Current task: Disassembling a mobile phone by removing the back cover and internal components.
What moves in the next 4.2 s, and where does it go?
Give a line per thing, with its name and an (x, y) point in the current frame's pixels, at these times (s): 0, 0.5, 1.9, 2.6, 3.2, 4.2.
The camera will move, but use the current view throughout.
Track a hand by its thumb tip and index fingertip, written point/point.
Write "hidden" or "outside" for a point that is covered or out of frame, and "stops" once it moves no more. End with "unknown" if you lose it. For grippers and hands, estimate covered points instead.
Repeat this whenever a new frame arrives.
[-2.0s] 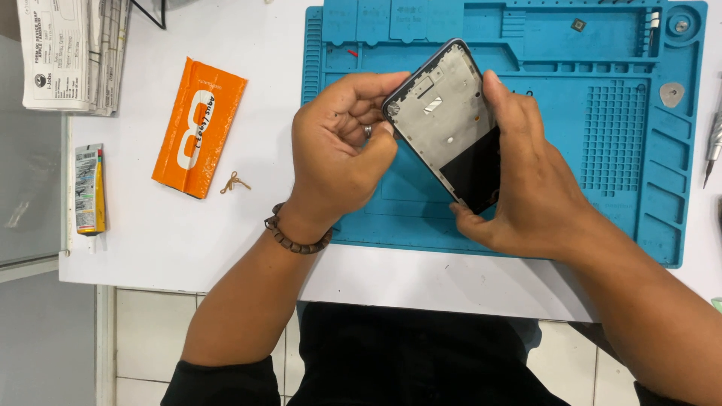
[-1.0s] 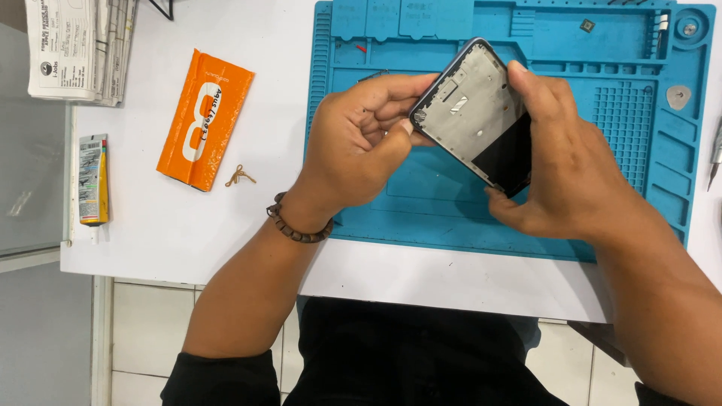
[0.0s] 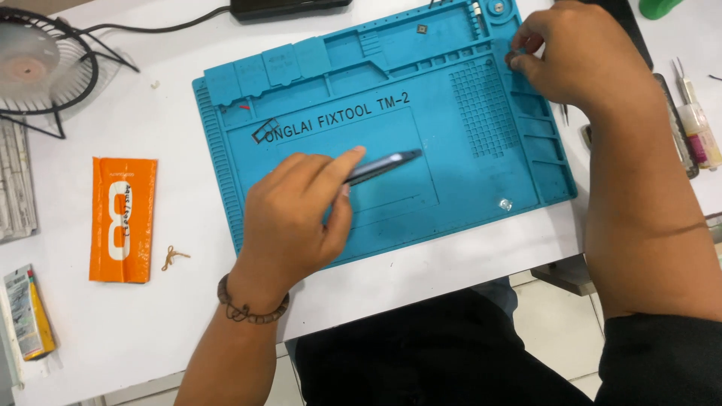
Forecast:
smartphone body with battery: (367, 173) (378, 186) (365, 190) (365, 186) (366, 190) (355, 204)
blue phone back cover: (370, 168) (381, 183) (365, 185) (364, 179) (365, 182) (358, 180)
small grey prying pick: (512, 61) (513, 61) hidden (433, 179) (437, 175) hidden
left hand: (339, 183)/(360, 153) (344, 192)/(369, 178) (421, 181)/(402, 194) (404, 172)/(397, 188) (411, 176)/(393, 195) (324, 204)/(308, 184)
right hand: (520, 59)/(521, 53) (514, 63)/(522, 61) (446, 174)/(454, 175) (442, 181)/(439, 189) (447, 168)/(456, 184) (416, 214)/(429, 210)

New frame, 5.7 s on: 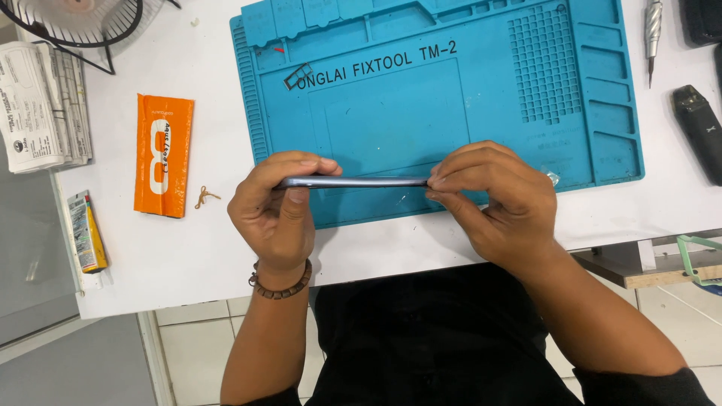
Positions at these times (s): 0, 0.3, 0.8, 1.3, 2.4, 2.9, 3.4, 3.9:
left hand: (300, 185)/(313, 169) (301, 185)/(315, 170) (308, 186)/(326, 174) (315, 186)/(335, 174) (326, 183)/(348, 175) (327, 183)/(349, 172) (338, 178)/(356, 166) (356, 186)/(374, 166)
right hand: (426, 189)/(436, 190) (426, 185)/(438, 189) (435, 177)/(441, 190) (426, 174)/(435, 187) (417, 177)/(429, 194) (397, 177)/(416, 194) (401, 170)/(418, 187) (405, 177)/(426, 190)

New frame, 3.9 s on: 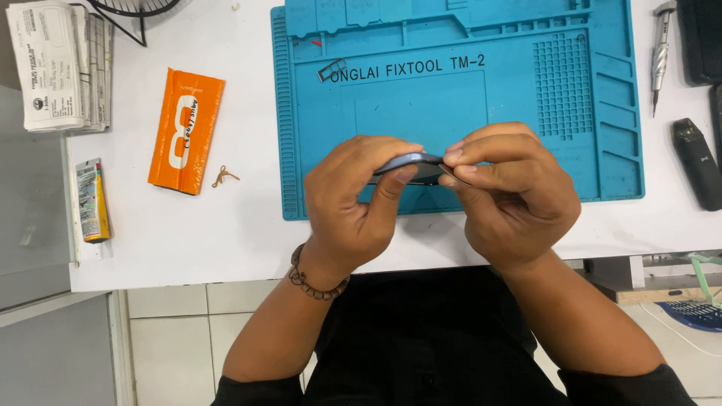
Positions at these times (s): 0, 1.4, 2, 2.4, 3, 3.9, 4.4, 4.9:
smartphone body with battery: (415, 170) (443, 168) (450, 164) (469, 163) (487, 156) (477, 165) (474, 169) (480, 165)
blue phone back cover: (411, 159) (440, 159) (449, 154) (470, 158) (490, 150) (484, 157) (483, 160) (488, 157)
small grey prying pick: hidden hidden hidden (496, 161) (523, 154) (515, 165) (501, 168) (500, 165)
left hand: (406, 167)/(419, 152) (445, 165)/(454, 161) (455, 160)/(463, 157) (478, 165)/(489, 162) (510, 161)/(517, 155) (512, 170)/(516, 145) (513, 172)/(523, 153) (512, 166)/(523, 152)
right hand: (444, 167)/(466, 178) (469, 160)/(491, 173) (478, 155)/(497, 168) (492, 151)/(513, 166) (540, 152)/(533, 164) (513, 158)/(532, 167) (505, 164)/(511, 170) (506, 156)/(508, 171)

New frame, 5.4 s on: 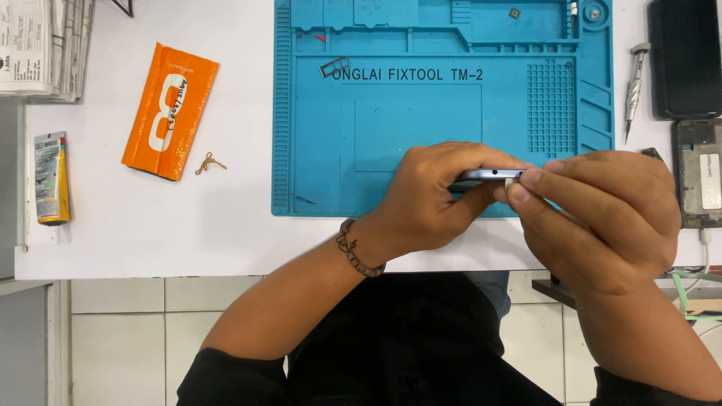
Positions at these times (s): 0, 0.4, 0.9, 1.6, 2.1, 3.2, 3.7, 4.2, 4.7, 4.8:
smartphone body with battery: (483, 179) (506, 173) (499, 183) (495, 178) (492, 179) (500, 183) (492, 179) (475, 169) (480, 178) (480, 178)
blue phone back cover: (490, 174) (509, 168) (501, 179) (498, 174) (496, 175) (503, 180) (494, 175) (479, 164) (485, 171) (486, 172)
small grey prying pick: (509, 183) (546, 184) (524, 191) (515, 183) (524, 188) (519, 189) (504, 185) (490, 171) hidden hidden
left hand: (511, 185)/(525, 170) (521, 183)/(523, 171) (508, 184)/(513, 178) (506, 178)/(518, 172) (518, 188)/(523, 175) (506, 182)/(516, 172) (497, 180)/(513, 173) (494, 174)/(504, 168) (499, 178)/(508, 170) (501, 179)/(509, 173)
right hand: (518, 179)/(516, 199) (540, 174)/(559, 189) (518, 183)/(546, 195) (514, 180)/(524, 191) (519, 181)/(541, 196) (512, 186)/(533, 192) (498, 189)/(515, 193) (485, 168)/(496, 175) (501, 160)/(507, 176) (500, 159)/(505, 175)

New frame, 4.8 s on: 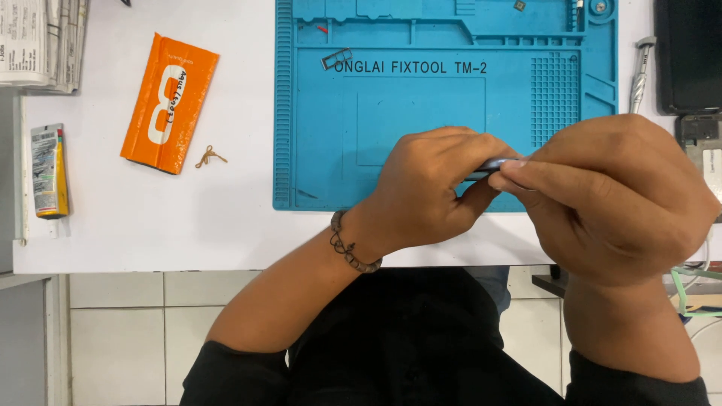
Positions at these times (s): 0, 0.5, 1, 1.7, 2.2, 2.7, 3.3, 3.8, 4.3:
smartphone body with battery: (485, 171) (463, 159) (471, 94) (454, 117) (465, 94) (471, 86) (488, 79) (500, 64) (489, 90)
blue phone back cover: (491, 165) (472, 148) (450, 72) (414, 114) (427, 80) (437, 69) (454, 54) (472, 29) (475, 72)
left hand: (506, 172)/(515, 166) (454, 159)/(470, 144) (418, 129)/(446, 79) (387, 152)/(425, 146) (397, 120)/(444, 78) (402, 108)/(453, 69) (420, 97)/(463, 62) (450, 93)/(476, 6) (469, 97)/(486, 10)
right hand: (506, 152)/(511, 168) (502, 121)/(491, 107) (471, 108)/(465, 54) (432, 155)/(457, 67) (428, 147)/(475, 51) (431, 136)/(483, 47) (442, 126)/(504, 39) (463, 108)/(505, 29) (489, 97)/(461, 64)

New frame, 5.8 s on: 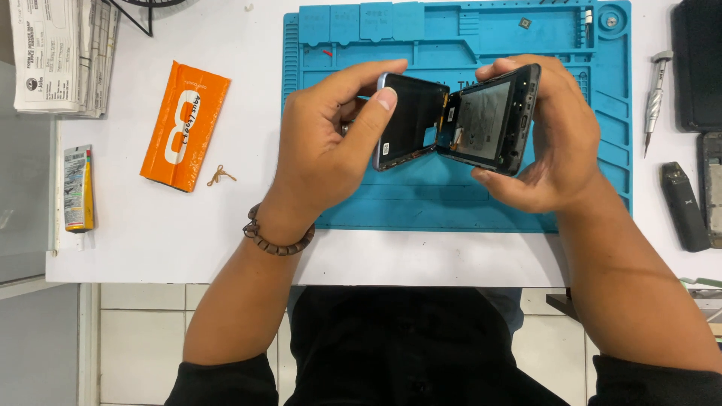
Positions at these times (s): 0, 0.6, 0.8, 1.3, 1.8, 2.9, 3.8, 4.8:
smartphone body with battery: (487, 120) (432, 149) (414, 159) (421, 150) (422, 152) (419, 151) (413, 144) (404, 140)
blue phone back cover: (411, 120) (373, 166) (365, 185) (386, 210) (392, 218) (407, 224) (405, 217) (409, 185)
left hand: (386, 95)/(406, 70) (421, 227)/(386, 184) (432, 248)/(381, 209) (439, 268)/(409, 250) (409, 262)/(412, 264) (403, 163)/(400, 146) (388, 202)/(370, 203) (379, 217)/(363, 148)
right hand: (478, 163)/(502, 75) (433, 197)/(470, 126) (422, 203)/(451, 139) (436, 193)/(464, 126) (476, 198)/(451, 119) (461, 202)/(448, 126) (462, 197)/(451, 124) (427, 225)/(430, 153)

